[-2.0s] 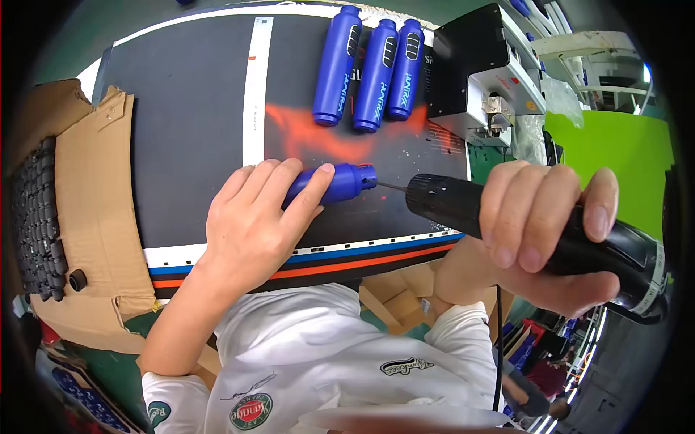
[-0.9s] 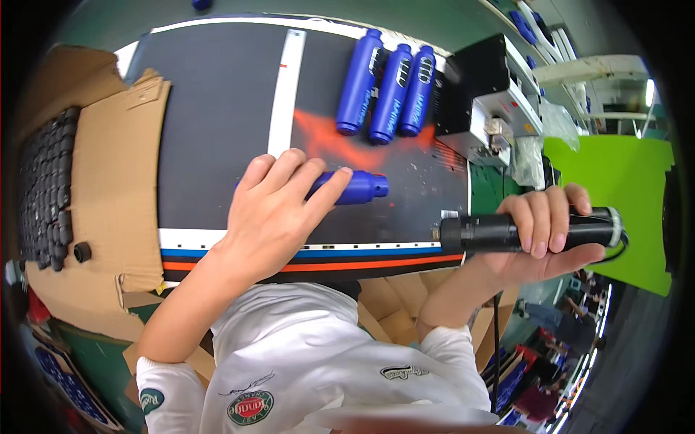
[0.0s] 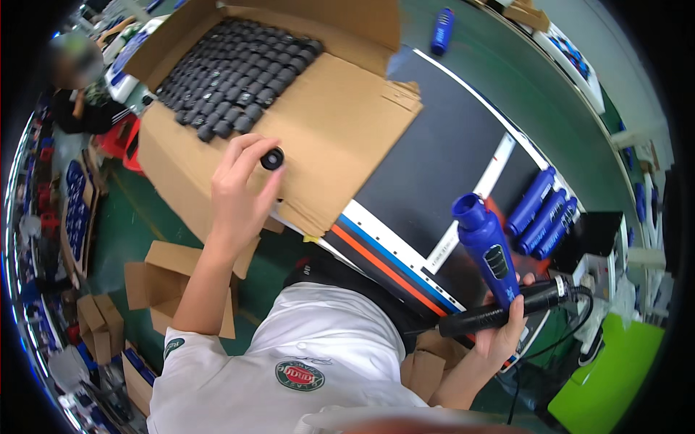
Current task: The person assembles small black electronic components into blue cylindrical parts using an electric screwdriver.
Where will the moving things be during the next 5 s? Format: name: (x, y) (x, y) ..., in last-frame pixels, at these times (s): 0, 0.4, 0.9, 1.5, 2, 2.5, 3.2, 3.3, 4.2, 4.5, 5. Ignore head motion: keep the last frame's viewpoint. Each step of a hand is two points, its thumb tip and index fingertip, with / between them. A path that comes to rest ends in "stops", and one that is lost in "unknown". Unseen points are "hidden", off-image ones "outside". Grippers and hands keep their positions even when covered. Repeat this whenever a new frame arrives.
black electric screwdriver: (505, 308) (526, 335) (533, 338) (533, 341) (534, 343) (534, 352) (568, 358) (574, 359) (583, 328) (578, 336) (517, 324)
blue cylindrical housing: (488, 250) (502, 289) (509, 294) (510, 296) (512, 298) (507, 306) (537, 313) (542, 320) (524, 254) (522, 243) (538, 124)
small black electronic component: (271, 158) (436, 232) (468, 244) (468, 257) (467, 259) (464, 261) (473, 255) (473, 260) hidden hidden hidden
left hand: (277, 166)/(276, 143) (432, 253)/(454, 214) (451, 257)/(480, 226) (446, 265)/(474, 242) (441, 266)/(475, 248) (444, 268)/(475, 250) (457, 263)/(508, 230) (460, 264)/(518, 234) (516, 259)/(529, 252) (514, 251)/(527, 243) (528, 125)/(548, 115)
right hand: (518, 301)/(529, 276) (529, 327)/(546, 310) (535, 330)/(551, 315) (533, 333)/(550, 320) (532, 337)/(551, 324) (521, 347)/(543, 330) (551, 341)/(582, 327) (546, 336)/(585, 322) (587, 300)/(595, 282) (596, 314)/(600, 294) (547, 334)/(543, 310)

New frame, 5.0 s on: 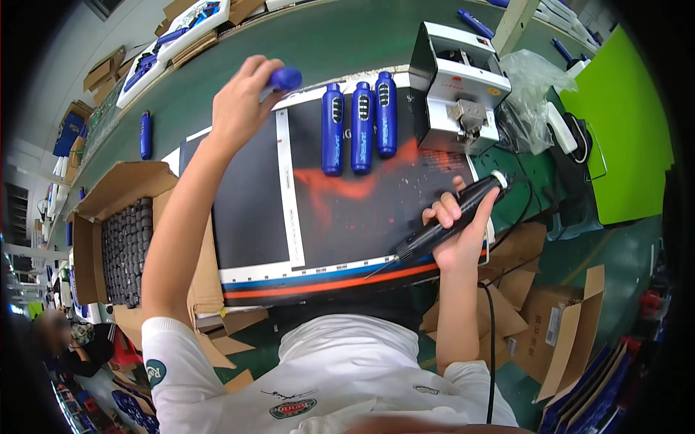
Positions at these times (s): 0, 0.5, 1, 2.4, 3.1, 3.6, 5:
black electric screwdriver: (451, 219) (447, 216) (448, 213) (539, 101) (409, 185) (380, 196) (432, 198)
blue cylindrical housing: (280, 79) (250, 70) (189, 111) stops
blue cylindrical housing: (332, 128) (332, 128) (301, 175) (325, 220) (321, 225) (323, 226) (323, 220)
left hand: (277, 89)/(276, 66) (261, 77)/(264, 50) (308, 194)/(300, 149) (325, 238)/(323, 201) (331, 236)/(327, 201) (332, 236)/(329, 200) (333, 230)/(329, 200)
right hand: (496, 193)/(461, 181) (481, 194)/(460, 181) (487, 200)/(464, 177) (615, 115)/(523, 43) (506, 276)/(385, 130) (427, 319)/(362, 160) (533, 277)/(407, 154)

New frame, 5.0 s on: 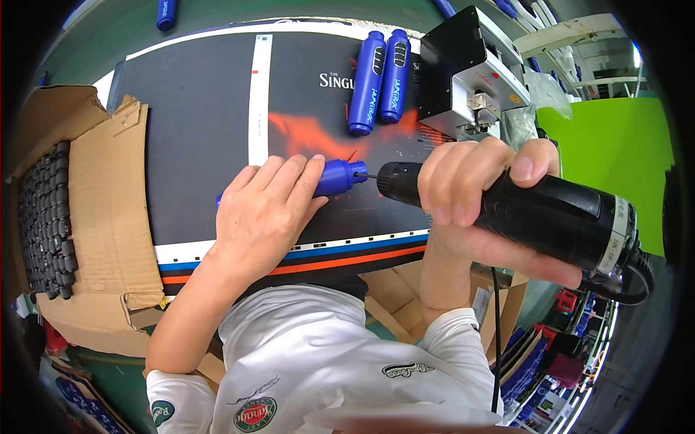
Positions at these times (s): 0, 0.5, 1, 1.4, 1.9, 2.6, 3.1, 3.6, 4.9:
black electric screwdriver: (510, 212) (503, 189) (368, 220) (386, 207) (426, 228) (467, 233) (500, 249) (442, 129) (444, 201)
blue cylindrical housing: (299, 182) (292, 178) (305, 161) (332, 134) (350, 192) (383, 211) (409, 217) (339, 169) (263, 6)
small black electronic component: hidden hidden (54, 294) (64, 276) (163, 257) (258, 223) (273, 236) (294, 226) (373, 74)
left hand: (312, 198)/(318, 161) (305, 202)/(300, 154) (209, 242)/(171, 188) (77, 269)/(58, 266) (180, 269)/(171, 213) (255, 238)/(257, 195) (281, 235)/(283, 197) (299, 206)/(305, 116) (297, 5)/outside
right hand: (567, 297)/(531, 170) (567, 185)/(545, 135) (373, 196)/(364, 166) (399, 181)/(385, 148) (425, 214)/(434, 178) (452, 237)/(470, 195) (481, 252)/(504, 200) (351, 183)/(400, 112) (466, 180)/(455, 166)

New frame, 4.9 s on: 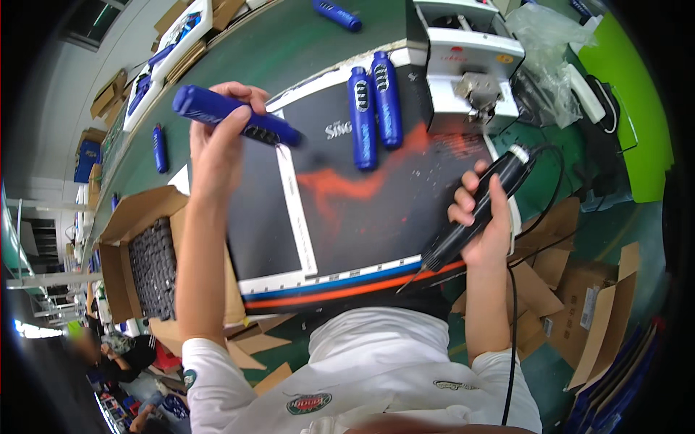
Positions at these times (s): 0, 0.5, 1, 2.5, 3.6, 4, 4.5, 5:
black electric screwdriver: (478, 208) (479, 209) (476, 210) (607, 154) (569, 138) (409, 202) (355, 216) (351, 251)
blue cylindrical housing: (236, 116) (251, 97) (200, 115) stops
blue cylindrical housing: (337, 13) (337, 13) (297, 11) (316, 228) (322, 234) stops
left hand: (247, 110)/(245, 85) (235, 85)/(247, 57) (319, 29)/(298, 20) (330, 244)/(335, 214) (344, 247)/(342, 217) (345, 244)/(339, 212) (344, 247)/(342, 218) (342, 247)/(343, 218)
right hand: (496, 179)/(481, 166) (489, 191)/(479, 177) (486, 192)/(477, 177) unknown

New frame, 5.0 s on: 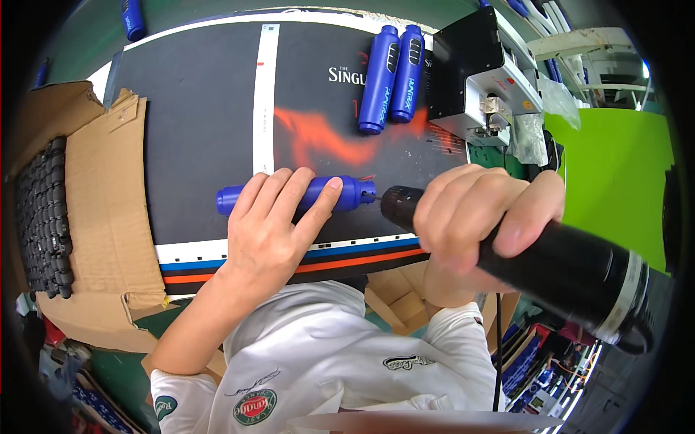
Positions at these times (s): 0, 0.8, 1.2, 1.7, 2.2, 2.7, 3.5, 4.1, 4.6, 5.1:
black electric screwdriver: (516, 252) (358, 234) (380, 209) (450, 213) (469, 222) (538, 244) (496, 161) (482, 193) (437, 189) (448, 188)
blue cylindrical housing: (298, 196) (295, 159) (307, 159) (371, 182) (392, 196) (440, 201) (295, 98) (240, 71) outside (140, 13)
small black electronic component: hidden (46, 296) (55, 265) (190, 259) (268, 252) (318, 238) (339, 219) (351, 209) hidden hidden
left hand: (311, 214)/(333, 181) (252, 266)/(207, 158) (73, 252)/(55, 245) (216, 247)/(203, 193) (280, 243)/(275, 199) (314, 217)/(334, 157) (366, 148)/(371, 124) (309, 80)/(317, 53) outside (365, 44)/(355, 12)
right hand: (539, 297)/(514, 245) (363, 218)/(346, 180) (391, 192)/(378, 152) (460, 199)/(456, 164) (475, 211)/(473, 175) (518, 227)/(543, 184) (415, 171)/(456, 100) (515, 173)/(500, 141) (466, 176)/(449, 158) (479, 181)/(455, 152)

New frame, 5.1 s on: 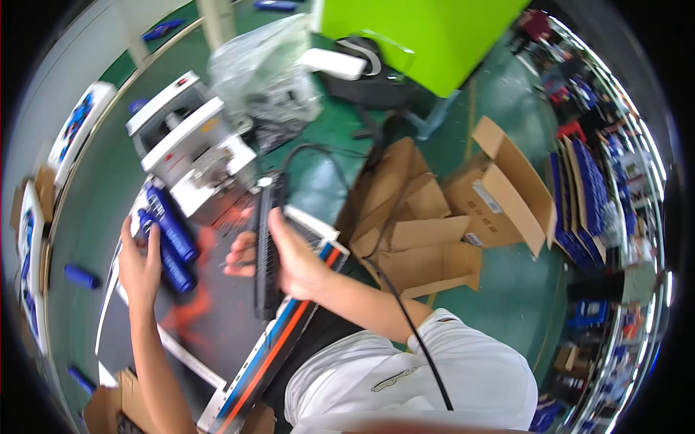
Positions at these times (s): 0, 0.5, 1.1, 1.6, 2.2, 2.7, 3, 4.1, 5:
black electric screwdriver: (267, 244) (272, 245) (307, 145) (227, 92) (210, 254) (165, 340) (168, 359) (236, 335) (240, 299)
blue cylindrical housing: (165, 254) (189, 332) (202, 344) (206, 342) (205, 346) (205, 349) (205, 348) (156, 381) (186, 323)
left hand: (149, 229)/(128, 218) (198, 348)/(173, 319) (218, 352)/(193, 335) (219, 349)/(195, 332) (222, 346)/(194, 330) (222, 347)/(195, 334) (222, 346)/(195, 333) (168, 407)/(131, 380) outside
right hand: (278, 207)/(244, 215) (281, 211)/(254, 219) (419, 102)/(275, 81) (354, 36)/(176, 62) (258, 279)/(131, 218) (213, 421)/(113, 337) (223, 433)/(118, 351) (213, 329)/(204, 315) (222, 299)/(208, 264)

